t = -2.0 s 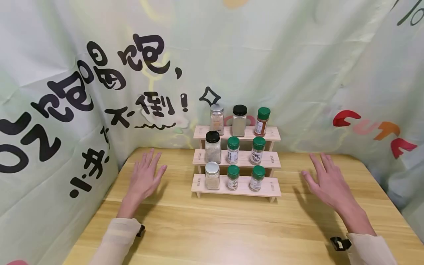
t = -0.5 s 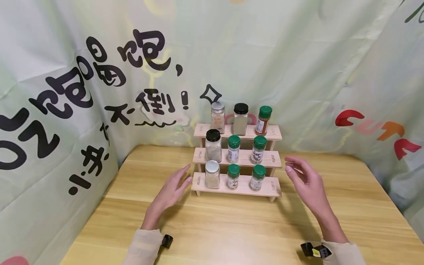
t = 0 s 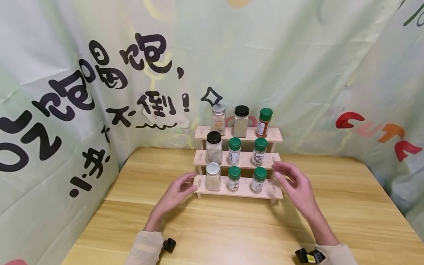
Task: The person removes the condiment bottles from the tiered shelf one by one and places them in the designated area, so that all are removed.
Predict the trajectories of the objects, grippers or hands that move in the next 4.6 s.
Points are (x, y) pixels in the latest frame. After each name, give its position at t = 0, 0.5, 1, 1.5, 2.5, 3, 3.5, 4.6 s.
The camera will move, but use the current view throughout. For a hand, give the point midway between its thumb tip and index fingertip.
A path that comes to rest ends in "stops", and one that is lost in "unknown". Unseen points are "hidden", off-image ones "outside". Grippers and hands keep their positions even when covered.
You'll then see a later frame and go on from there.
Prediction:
green-capped spice bottle: (258, 180) (258, 180) (258, 180) (260, 180) (286, 174) (292, 173) (297, 172) (296, 158)
right hand: (280, 169) (268, 176) (265, 178) (267, 177) (293, 166) (300, 164) (305, 166) (305, 151)

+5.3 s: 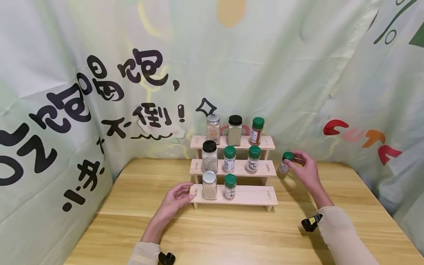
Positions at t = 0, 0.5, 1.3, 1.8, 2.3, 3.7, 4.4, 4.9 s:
right hand: (293, 157) (290, 161) (297, 157) (302, 155) (294, 158) (253, 173) (238, 179) (234, 179)

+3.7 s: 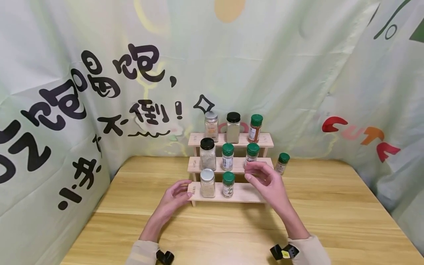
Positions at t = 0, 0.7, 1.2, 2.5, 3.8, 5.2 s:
green-capped spice bottle: (228, 185) (228, 185) (228, 184) (243, 176) (280, 165) (294, 168)
right hand: (251, 171) (236, 177) (232, 177) (249, 170) (289, 158) (302, 161)

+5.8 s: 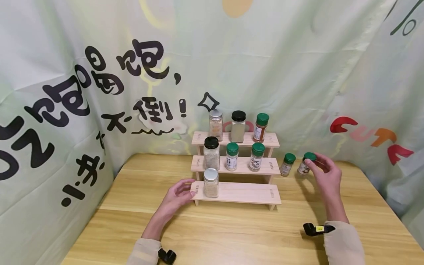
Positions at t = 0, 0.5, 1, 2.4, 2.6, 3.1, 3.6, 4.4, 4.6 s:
right hand: (315, 158) (315, 159) (314, 160) (316, 153) (315, 152) (304, 152) (287, 156) (251, 169) (243, 173)

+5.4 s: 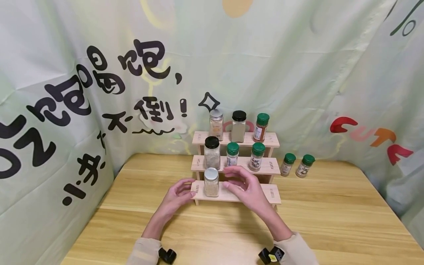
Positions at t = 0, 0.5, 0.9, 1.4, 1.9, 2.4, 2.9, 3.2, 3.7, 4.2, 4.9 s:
silver-lidded glass jar of beige powder: (211, 182) (211, 182) (211, 182) (211, 182) (212, 183) (215, 183) (218, 182) (221, 182) (228, 181) (240, 177) (263, 170)
right hand: (227, 178) (221, 179) (216, 177) (214, 177) (215, 178) (218, 177) (222, 175) (225, 174) (232, 173) (246, 168) (271, 160)

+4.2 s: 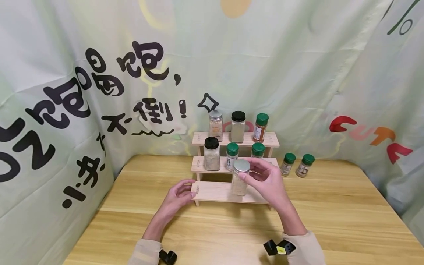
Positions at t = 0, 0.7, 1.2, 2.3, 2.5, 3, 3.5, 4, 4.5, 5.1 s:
silver-lidded glass jar of beige powder: (240, 177) (263, 170) (273, 168) (298, 166) (299, 165) (309, 167) (319, 167) (324, 169) stops
right hand: (246, 168) (271, 160) (282, 159) (307, 157) (309, 157) (320, 159) (331, 161) (335, 163) stops

